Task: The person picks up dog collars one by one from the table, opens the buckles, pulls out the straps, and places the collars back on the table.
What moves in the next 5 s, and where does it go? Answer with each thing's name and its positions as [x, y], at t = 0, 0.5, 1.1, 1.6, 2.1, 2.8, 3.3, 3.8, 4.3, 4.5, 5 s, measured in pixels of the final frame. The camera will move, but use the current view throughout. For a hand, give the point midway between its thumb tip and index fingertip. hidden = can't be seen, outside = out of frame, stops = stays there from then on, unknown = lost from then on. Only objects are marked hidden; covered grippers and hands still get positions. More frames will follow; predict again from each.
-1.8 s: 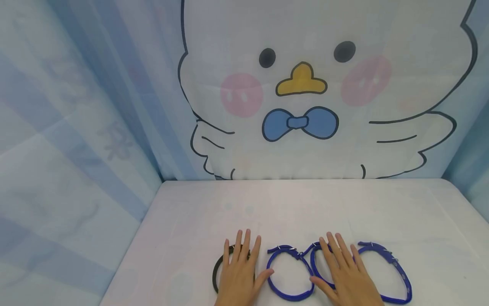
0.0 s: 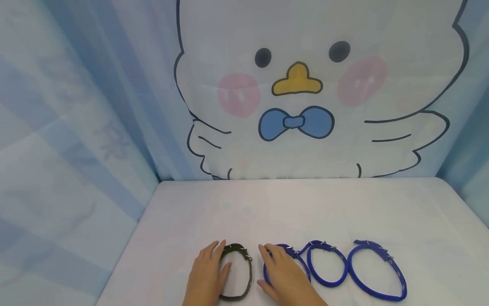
dark green dog collar: [233, 272] [233, 272] [231, 272] [230, 273] [232, 269] [252, 267] [266, 263] [278, 259] [281, 257] stops
left hand: [230, 251] [227, 253] [222, 255] [222, 256] [223, 251] [240, 247] [252, 243] [263, 239] [266, 239] [266, 237] [273, 229]
right hand: [259, 263] [247, 266] [244, 268] [244, 269] [246, 264] [267, 250] [281, 242] [285, 234] [290, 233] stops

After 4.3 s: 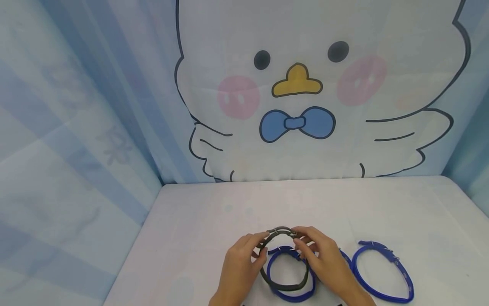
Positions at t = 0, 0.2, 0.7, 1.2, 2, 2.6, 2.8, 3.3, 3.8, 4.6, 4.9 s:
dark green dog collar: [283, 258] [284, 258] [285, 256] [285, 259] [289, 264] [293, 267] [294, 267] [296, 267] [293, 263] [297, 265] [297, 264]
left hand: [268, 240] [268, 238] [275, 230] [278, 235] [283, 237] [286, 241] [286, 242] [289, 245] [283, 237] [292, 247] [291, 247]
right hand: [292, 234] [294, 235] [293, 233] [292, 232] [289, 233] [295, 230] [298, 226] [302, 225] [295, 227] stops

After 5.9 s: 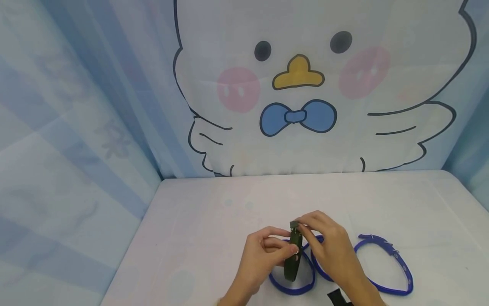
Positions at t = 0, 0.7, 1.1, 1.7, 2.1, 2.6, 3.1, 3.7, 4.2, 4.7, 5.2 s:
dark green dog collar: [293, 252] [293, 248] [293, 249] [295, 254] [294, 251] [297, 248] [297, 250] [293, 246] [293, 242] [293, 241] [294, 259]
left hand: [295, 239] [298, 239] [297, 238] [293, 236] [287, 231] [282, 226] [281, 225] [273, 221] [266, 217] [263, 214] [260, 213]
right hand: [298, 224] [297, 222] [295, 223] [297, 222] [298, 219] [301, 221] [298, 222] [300, 222] [309, 219] [315, 215] [321, 211]

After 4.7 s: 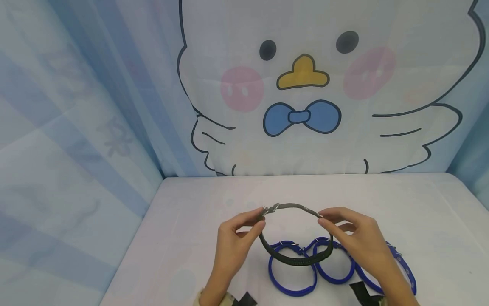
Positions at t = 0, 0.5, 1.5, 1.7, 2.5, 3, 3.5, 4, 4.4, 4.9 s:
dark green dog collar: [296, 242] [296, 260] [309, 280] [313, 281] [295, 274] [293, 271] [291, 251] [289, 247] [284, 239] [281, 236]
left hand: [266, 214] [263, 214] [264, 213] [267, 212] [257, 207] [245, 202] [231, 200] [220, 200] [209, 199] [201, 202]
right hand: [319, 216] [325, 213] [296, 225] [279, 232] [270, 244] [273, 247] [284, 251] [296, 253] [309, 254] [324, 253]

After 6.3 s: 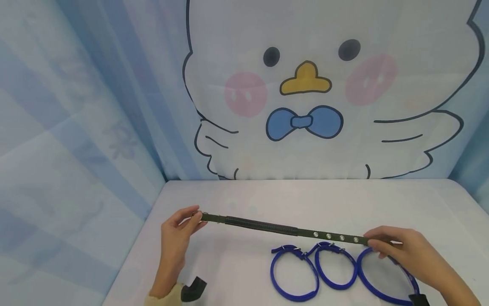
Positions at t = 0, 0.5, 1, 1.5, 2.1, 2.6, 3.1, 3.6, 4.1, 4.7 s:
dark green dog collar: [287, 230] [287, 226] [289, 215] [287, 201] [284, 198] [285, 197] stops
left hand: [203, 210] [204, 210] [208, 203] [214, 193] [222, 188] [226, 190] [226, 190] [224, 186] [233, 190] [244, 207]
right hand: [364, 240] [372, 231] [366, 217] [353, 199] [344, 193] [345, 195] [347, 195] [348, 186] [341, 190] [328, 206]

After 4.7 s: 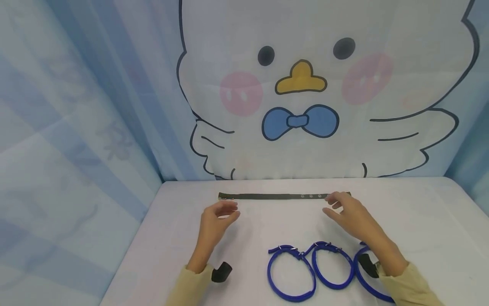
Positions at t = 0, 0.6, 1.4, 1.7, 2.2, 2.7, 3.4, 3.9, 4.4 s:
blue dog collar: [291, 274] [291, 274] [291, 274] [291, 274] [292, 274] [290, 270] [287, 260] [288, 254] [287, 251]
left hand: [240, 207] [251, 219] [271, 243] [275, 248] [277, 255] [274, 253] [271, 241] [270, 235] [271, 231]
right hand: [324, 205] [313, 225] [300, 248] [299, 252] [298, 257] [297, 254] [296, 241] [296, 234] [298, 232]

